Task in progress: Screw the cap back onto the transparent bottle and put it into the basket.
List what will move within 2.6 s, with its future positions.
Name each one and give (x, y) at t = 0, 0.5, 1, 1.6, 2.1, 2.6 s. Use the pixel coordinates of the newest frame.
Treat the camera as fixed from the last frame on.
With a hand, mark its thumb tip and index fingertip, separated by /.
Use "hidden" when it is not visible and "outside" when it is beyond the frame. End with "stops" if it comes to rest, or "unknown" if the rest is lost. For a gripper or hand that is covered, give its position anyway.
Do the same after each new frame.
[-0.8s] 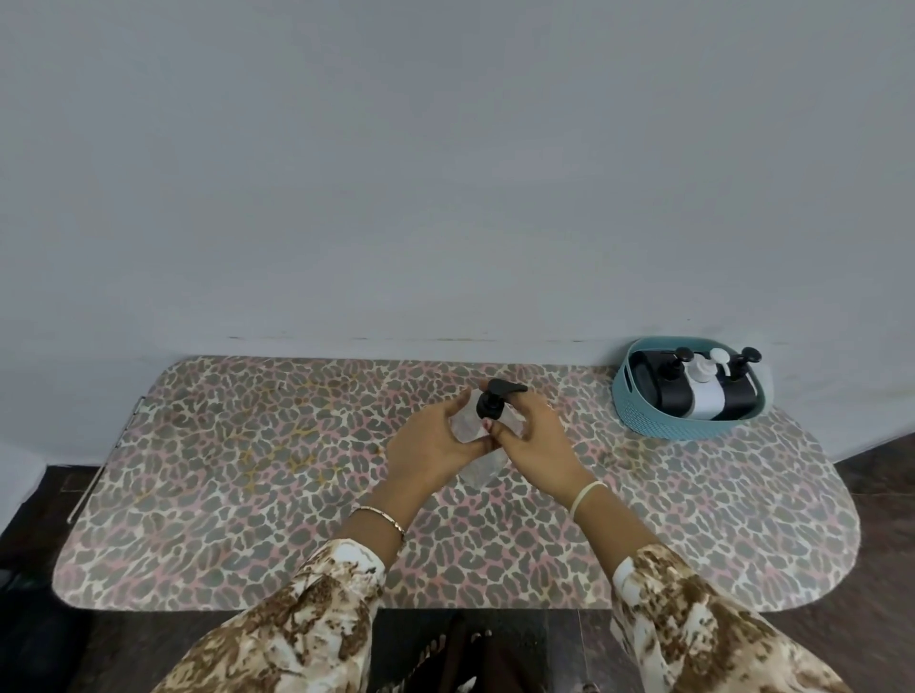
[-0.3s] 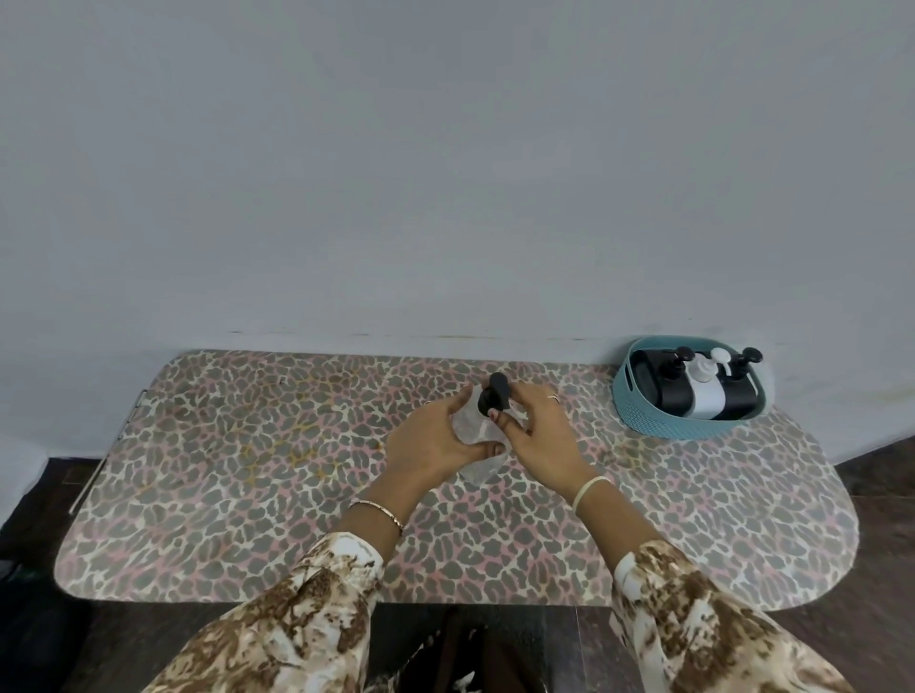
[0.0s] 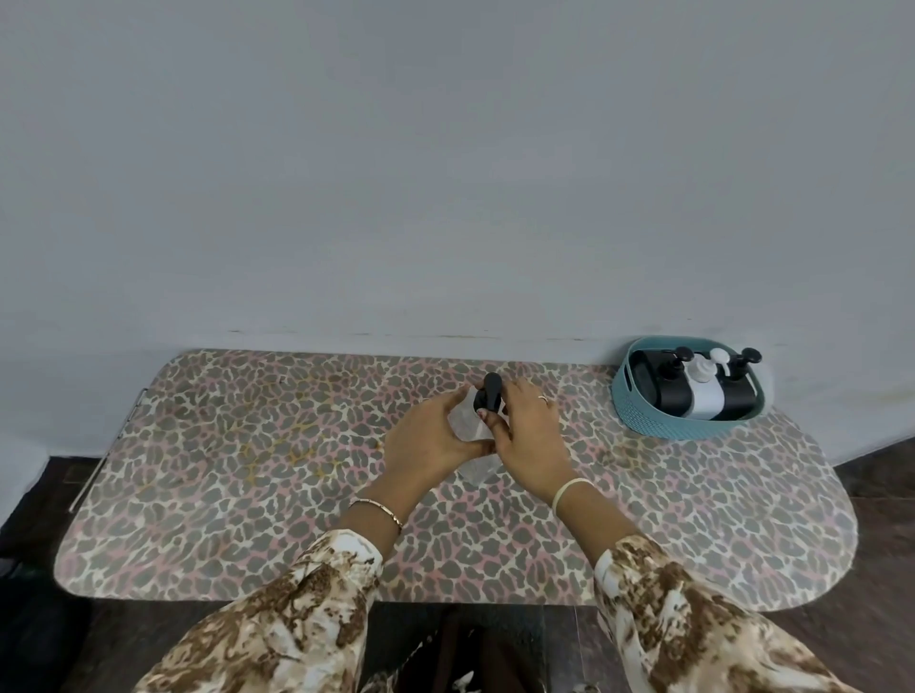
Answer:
transparent plastic bottle: (478, 434) (476, 432) (489, 428) (569, 381) (610, 370) (610, 372)
black pump cap: (490, 393) (494, 391) (503, 386) (580, 339) (626, 332) (630, 332)
left hand: (503, 435)/(466, 377) (497, 417)/(467, 376) (517, 437)/(477, 381) (590, 392)/(557, 334) (642, 379)/(605, 330) (621, 384)/(588, 316)
right hand: (489, 409)/(488, 396) (492, 404)/(498, 399) (488, 399)/(494, 387) (584, 383)/(597, 360) (627, 367)/(637, 350) (622, 371)/(644, 354)

